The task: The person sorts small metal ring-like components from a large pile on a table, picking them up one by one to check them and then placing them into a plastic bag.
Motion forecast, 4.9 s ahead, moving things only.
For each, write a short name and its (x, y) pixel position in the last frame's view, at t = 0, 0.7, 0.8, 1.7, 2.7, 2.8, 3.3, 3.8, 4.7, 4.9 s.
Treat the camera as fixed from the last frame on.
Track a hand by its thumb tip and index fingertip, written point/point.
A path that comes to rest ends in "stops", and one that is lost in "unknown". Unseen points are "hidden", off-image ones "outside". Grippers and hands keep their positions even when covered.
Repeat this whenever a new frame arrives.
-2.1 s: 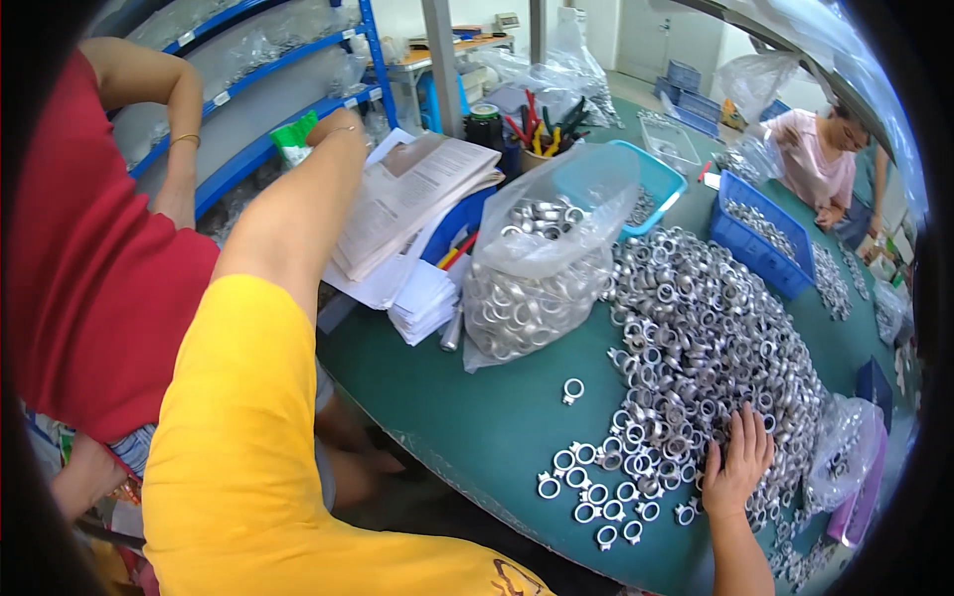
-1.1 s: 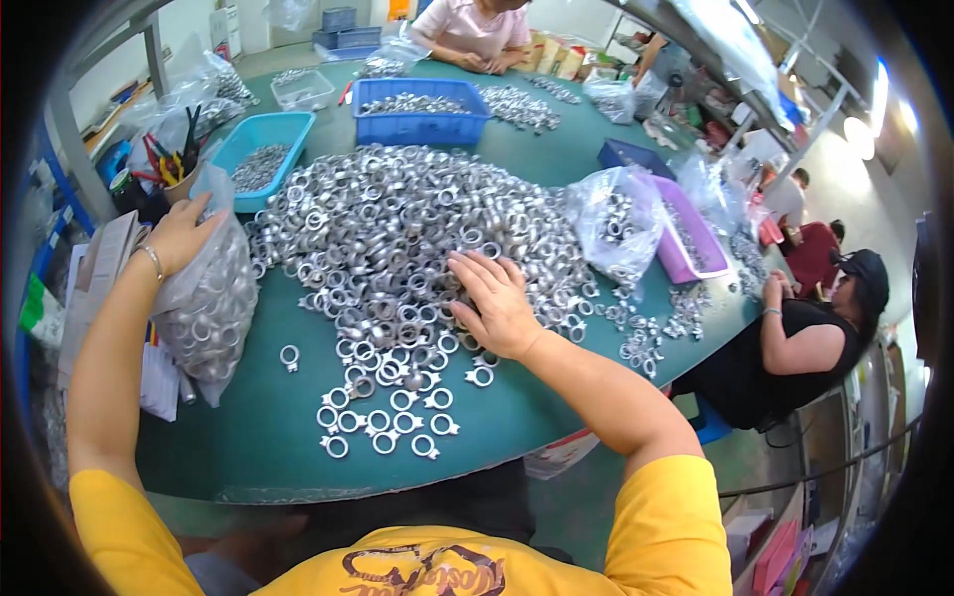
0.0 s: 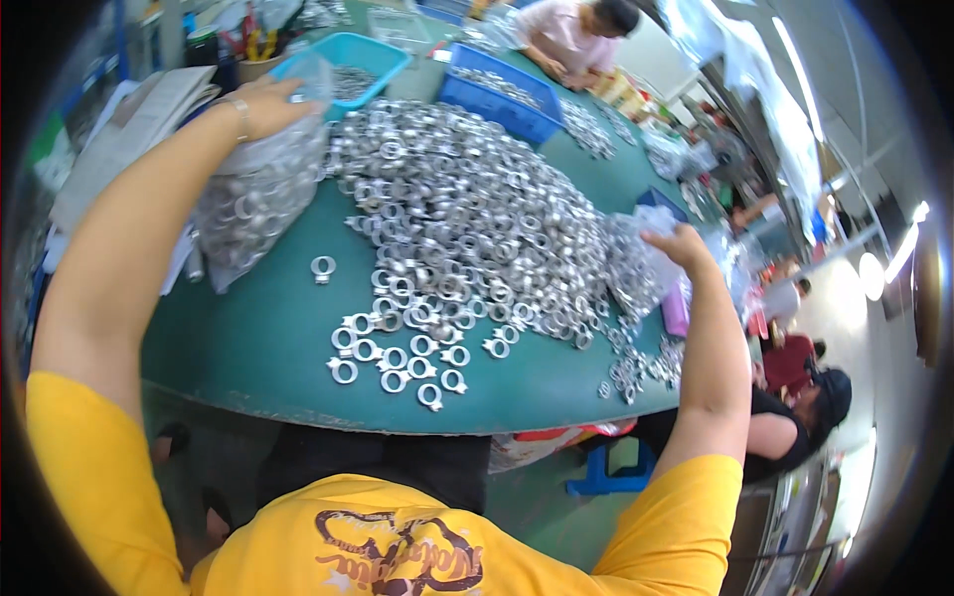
large clear plastic bag of metal rings: (261, 186) (305, 168) (296, 163) (277, 204) (253, 183) (258, 175) (271, 172) (272, 168) (257, 176) (257, 176)
left hand: (315, 108)/(294, 81) (351, 111)/(329, 85) (346, 109)/(325, 84) (320, 165)/(344, 160) (325, 112)/(321, 97) (313, 106)/(298, 84) (283, 104)/(277, 92) (239, 90)/(246, 82) (385, 309)/(389, 296) (395, 323)/(398, 309)
right hand: (641, 234)/(673, 227) (634, 253)/(649, 229) unknown

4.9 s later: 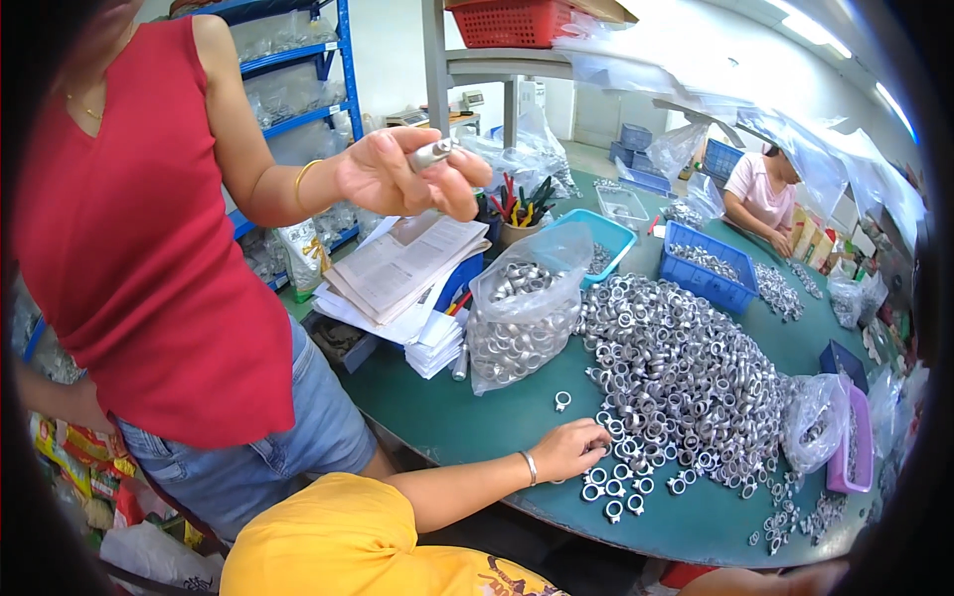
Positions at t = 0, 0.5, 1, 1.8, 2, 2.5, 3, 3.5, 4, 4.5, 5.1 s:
silver metal ring: (635, 504) (635, 504) (635, 504) (635, 504) (635, 504) (634, 507) (605, 512) stops
left hand: (600, 450)/(606, 440) (593, 444)/(595, 437) (589, 444)/(592, 438) (578, 435)/(580, 431) (549, 473)/(557, 458) (580, 506)/(586, 497) (589, 526)/(594, 516) (590, 524)/(595, 517) (594, 521)/(594, 517) (590, 515)/(595, 508) (591, 514)/(595, 506)

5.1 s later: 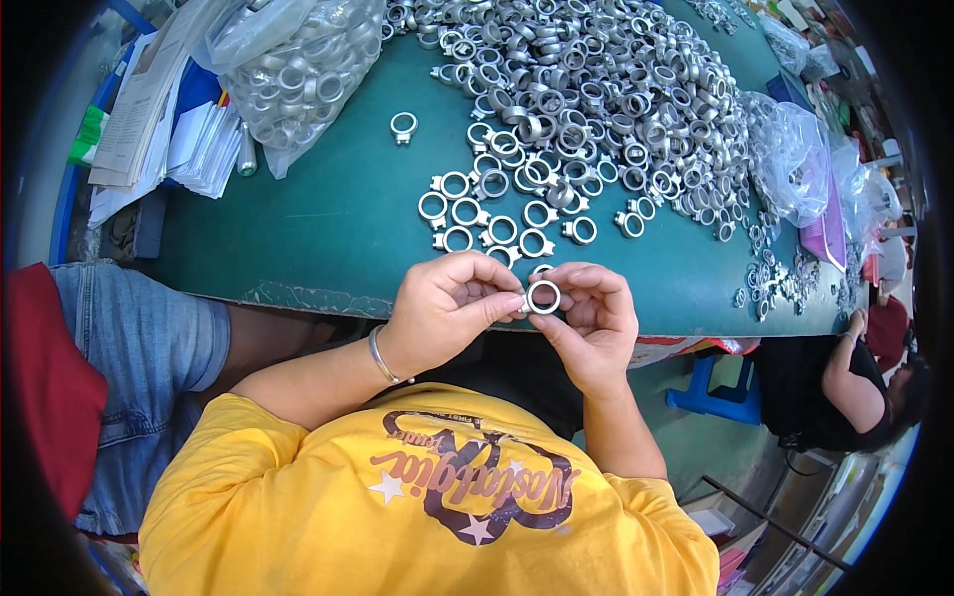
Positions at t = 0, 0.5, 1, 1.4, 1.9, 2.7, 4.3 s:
silver metal ring: (543, 297) (539, 302) (532, 298) (535, 299) (284, 115) (200, 125) hidden
silver metal ring: hidden (400, 199) (400, 199) (400, 199) (400, 199) (400, 199) (420, 192)
left hand: (513, 301)/(515, 285) (510, 298)/(515, 281) (508, 290)/(512, 267) (506, 287)/(511, 268) (272, 128)/(270, 113) (189, 144)/(187, 127) (420, 213)/(428, 176)
right hand: (536, 322)/(570, 278) (531, 322)/(567, 282) (528, 313)/(562, 278) (527, 314)/(563, 276) (547, 303)/(570, 278) (557, 295)/(566, 284) (557, 299)/(560, 288)

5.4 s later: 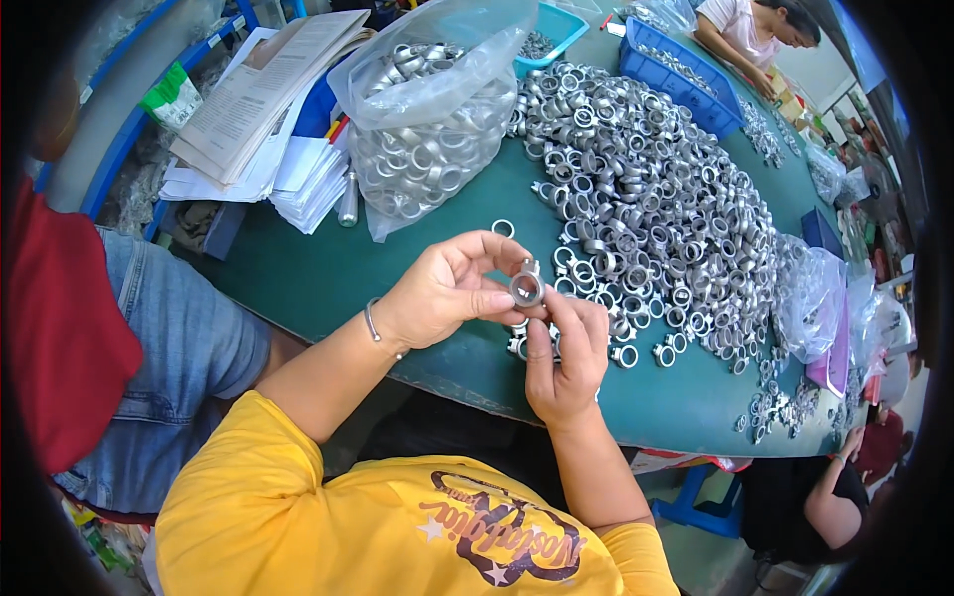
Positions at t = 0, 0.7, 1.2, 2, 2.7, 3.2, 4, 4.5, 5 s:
silver metal ring: (526, 288) (526, 315) (523, 317) (524, 313) (422, 65) hidden hidden hidden hidden
silver metal ring: (502, 229) (502, 229) (502, 229) (502, 229) (502, 229) (526, 282) (542, 294) (549, 303) (553, 300)
left hand: (507, 300)/(524, 253) (514, 338)/(526, 269) (514, 335)/(524, 248) (514, 311)/(517, 282) (429, 69)/(441, 52) (510, 268)/(514, 261) (528, 311)/(530, 295) (527, 317)/(524, 305) (524, 306)/(525, 296)
right hand: (531, 320)/(546, 291) (521, 331)/(528, 321) (522, 342)/(525, 324) (528, 330)/(539, 319) (559, 309)/(570, 302) (552, 308)/(565, 287) (539, 310)/(550, 297) (563, 309)/(555, 282) (565, 311)/(560, 280)

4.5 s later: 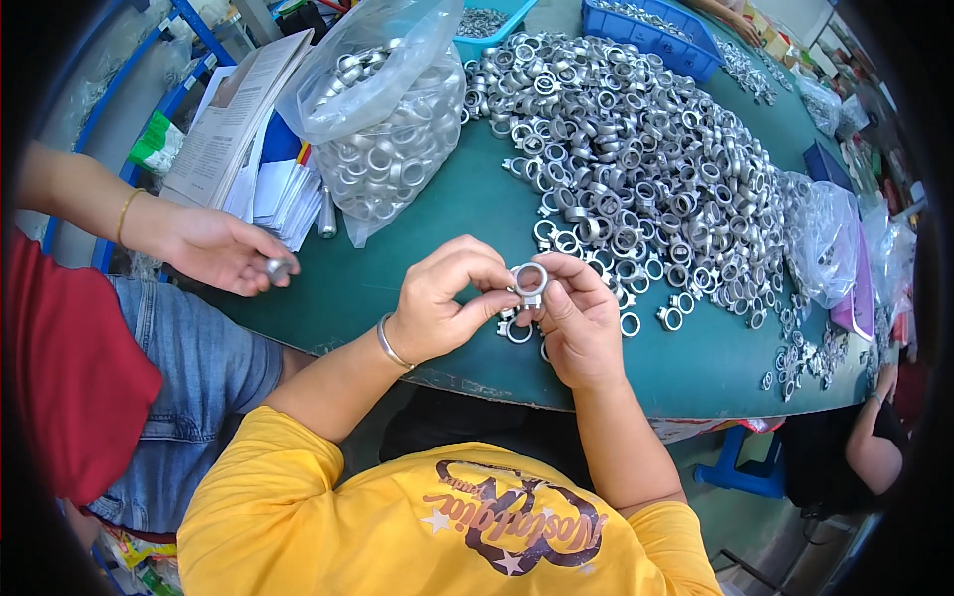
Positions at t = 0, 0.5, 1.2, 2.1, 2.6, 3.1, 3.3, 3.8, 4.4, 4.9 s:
silver metal ring: (277, 270) (277, 270) (277, 270) (277, 270) (277, 270) (277, 270) (277, 270) (422, 284) (487, 312) (489, 318)
silver metal ring: (529, 280) (532, 277) (520, 278) (519, 275) (517, 280) (489, 266) hidden hidden hidden hidden
left hand: (512, 297)/(505, 286) (506, 287)/(506, 277) (512, 282)/(517, 267) (505, 282)/(513, 247) (501, 283)/(503, 256) (476, 241)/(490, 245) (343, 57)/(363, 49) (424, 292)/(426, 274) (483, 329)/(484, 306) (486, 338)/(485, 323)
right hand: (547, 285)/(536, 258) (549, 286)/(541, 255) (525, 301)/(531, 276) (524, 296)/(544, 268) (520, 299)/(531, 274) (535, 294)/(542, 284) (539, 288)/(545, 277) (537, 291)/(539, 282) (502, 314)/(505, 298) (501, 319)/(503, 303)

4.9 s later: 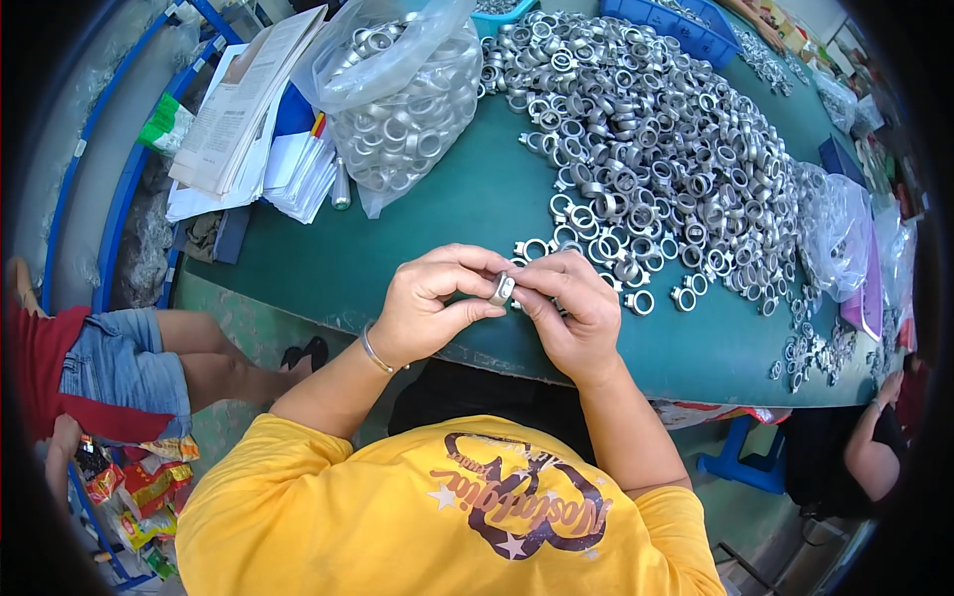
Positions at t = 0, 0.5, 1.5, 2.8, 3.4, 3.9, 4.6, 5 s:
large clear plastic bag of metal rings: (400, 98) (400, 98) (400, 98) (400, 98) (400, 98) (395, 100) (325, 170) (382, 196)
silver metal ring: (504, 289) (511, 284) (552, 271) hidden hidden hidden hidden hidden
left hand: (500, 310)/(499, 295) (511, 303)/(497, 288) (504, 277)/(499, 263) (468, 209)/(475, 179) (405, 293)/(404, 285) (407, 301)/(410, 286) (416, 294)/(413, 277) (426, 295)/(418, 282)
right hand: (516, 291)/(518, 274) (526, 284)/(521, 267) (553, 265)/(519, 251) (495, 313)/(492, 296) (508, 126)/(526, 46) (417, 22)/(413, 7) outside (477, 165)/(460, 101)

